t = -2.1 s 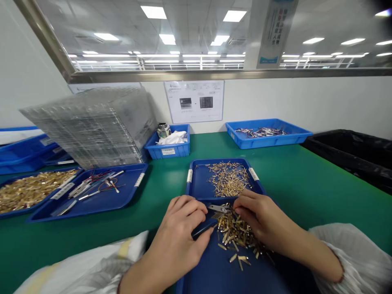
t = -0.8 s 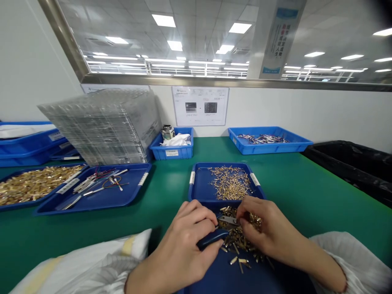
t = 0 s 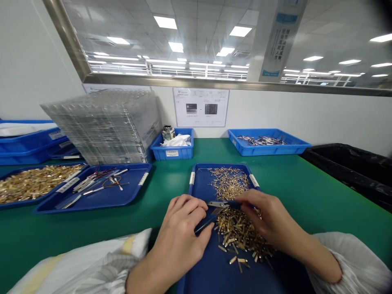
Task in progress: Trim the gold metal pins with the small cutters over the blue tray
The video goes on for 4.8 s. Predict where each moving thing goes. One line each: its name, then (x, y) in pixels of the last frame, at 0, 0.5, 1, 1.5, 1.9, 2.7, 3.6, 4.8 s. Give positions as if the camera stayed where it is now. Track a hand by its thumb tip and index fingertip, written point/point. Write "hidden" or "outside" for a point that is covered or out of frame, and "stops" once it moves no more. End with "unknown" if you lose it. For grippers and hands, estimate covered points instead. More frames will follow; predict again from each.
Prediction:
small blue-handled cutters: (212, 212) (211, 213) (216, 225) (216, 226) (218, 225) (221, 232) (215, 218) (217, 226)
left hand: (210, 221)/(210, 226) (210, 221)/(208, 226) (217, 235)/(216, 236) (217, 236)/(215, 240) (219, 234)/(216, 237) (223, 244)/(217, 248) (213, 226)/(212, 230) (217, 236)/(216, 238)
right hand: (247, 201)/(237, 197) (239, 223)/(236, 233) (241, 213)/(237, 222) (240, 216)/(226, 211) (245, 219)/(242, 226) (249, 230)/(245, 235) (264, 255)/(238, 211) (244, 214)/(235, 224)

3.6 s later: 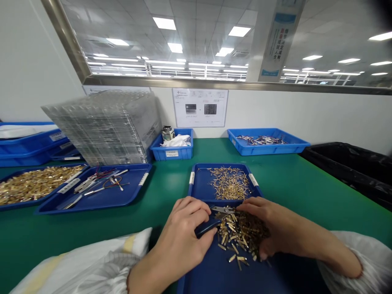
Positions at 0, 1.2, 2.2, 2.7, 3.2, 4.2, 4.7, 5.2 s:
small blue-handled cutters: (215, 217) (217, 225) (217, 226) (219, 227) (221, 229) (208, 207) (202, 201) (203, 202)
left hand: (213, 226)/(211, 229) (217, 235)/(215, 237) (218, 233)/(215, 238) (220, 237)/(216, 241) (222, 241)/(215, 247) (206, 215)/(204, 219) (202, 208)/(200, 212) (202, 210)/(200, 213)
right hand: (263, 254)/(238, 210) (244, 213)/(235, 223) (244, 220)/(240, 226) (244, 219)/(245, 225) (243, 227)/(245, 234) (236, 219)/(228, 214) (233, 225)/(217, 216) (226, 225)/(222, 231)

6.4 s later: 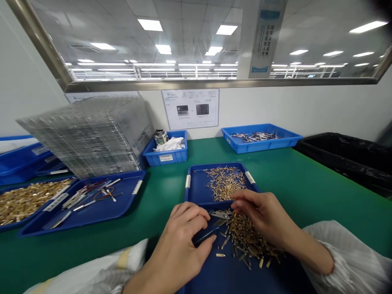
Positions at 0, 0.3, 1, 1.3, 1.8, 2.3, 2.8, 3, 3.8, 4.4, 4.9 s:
small blue-handled cutters: (214, 222) (213, 222) (214, 225) (214, 225) (217, 223) (218, 231) (215, 225) (210, 216) (212, 222) (214, 228) (215, 227)
left hand: (211, 233)/(209, 237) (211, 232)/(209, 238) (213, 233)/(212, 236) (213, 234)/(212, 237) (216, 235)/(217, 239) (216, 242)/(216, 248) (213, 234)/(212, 239) (208, 225)/(205, 232) (209, 233)/(207, 239) (214, 238)/(212, 241) (214, 237)/(212, 240)
right hand: (239, 203)/(232, 203) (236, 206)/(233, 210) (235, 212)/(231, 220) (237, 215)/(232, 221) (243, 211)/(245, 219) (244, 227)/(241, 232) (244, 198)/(237, 198) (244, 233)/(234, 205) (239, 213)/(237, 222) (237, 216)/(232, 219) (237, 217)/(233, 224)

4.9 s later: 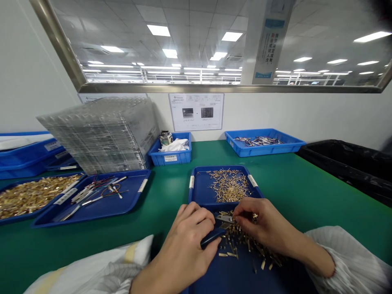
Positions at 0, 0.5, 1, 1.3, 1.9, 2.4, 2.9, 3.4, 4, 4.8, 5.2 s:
small blue-handled cutters: (218, 226) (219, 227) (219, 224) (220, 231) (217, 225) (211, 215) (217, 227) (217, 230) (217, 228) (220, 230) (219, 226)
left hand: (217, 236)/(215, 239) (219, 236)/(219, 239) (219, 234)/(216, 239) (219, 241)/(217, 247) (217, 234)/(217, 237) (210, 223)/(209, 229) (217, 237)/(215, 240) (216, 240)/(214, 243) (219, 236)/(217, 239) (220, 240)/(218, 245) (219, 237)/(218, 241)
right hand: (240, 218)/(236, 224) (243, 219)/(238, 226) (243, 214)/(247, 222) (248, 229)/(243, 232) (243, 208)/(240, 213) (237, 227)/(231, 230) (238, 216)/(235, 224) (238, 219)/(232, 228) (242, 220)/(237, 227) (246, 225)/(243, 231) (242, 219)/(240, 225)

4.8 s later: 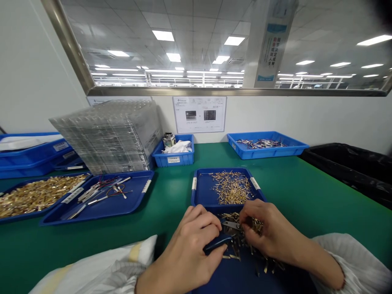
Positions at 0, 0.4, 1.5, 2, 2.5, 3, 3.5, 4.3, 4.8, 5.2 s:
small blue-handled cutters: (223, 231) (222, 228) (222, 227) (220, 224) (221, 226) (218, 222) (219, 227) stops
left hand: (223, 242)/(221, 246) (222, 238)/(222, 242) (222, 238)/(219, 240) (219, 232)/(217, 237) (220, 235)/(217, 240) (217, 232)/(213, 237) (218, 236)/(214, 240) (220, 239)/(218, 243) (223, 235)/(223, 238) (223, 236)/(222, 242)
right hand: (249, 227)/(246, 233) (245, 221)/(244, 227) (242, 210)/(245, 218) (244, 210)/(242, 214) (240, 216)/(239, 216) (249, 205)/(245, 206) (244, 211)/(242, 219) (242, 217)/(238, 224) (246, 218)/(245, 224) (246, 218)/(247, 223)

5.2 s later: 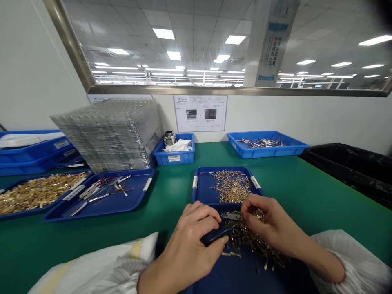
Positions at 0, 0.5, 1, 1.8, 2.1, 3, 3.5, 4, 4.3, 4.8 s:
small blue-handled cutters: (222, 225) (226, 230) (218, 219) (217, 218) (217, 218) (222, 229) (221, 228) (221, 228) stops
left hand: (223, 233)/(222, 239) (225, 240)/(222, 247) (218, 228)/(215, 233) (216, 228)/(212, 232) (216, 228)/(212, 233) (222, 240)/(220, 241) (221, 240)/(219, 241) (221, 236)/(220, 238) stops
right hand: (247, 216)/(247, 221) (248, 225)/(247, 231) (251, 213)/(244, 203) (243, 220)/(240, 219) (244, 214)/(243, 223) (243, 217)/(242, 227) (244, 218)/(238, 224) (245, 218)/(240, 225) (245, 220)/(240, 227) (247, 218)/(245, 226)

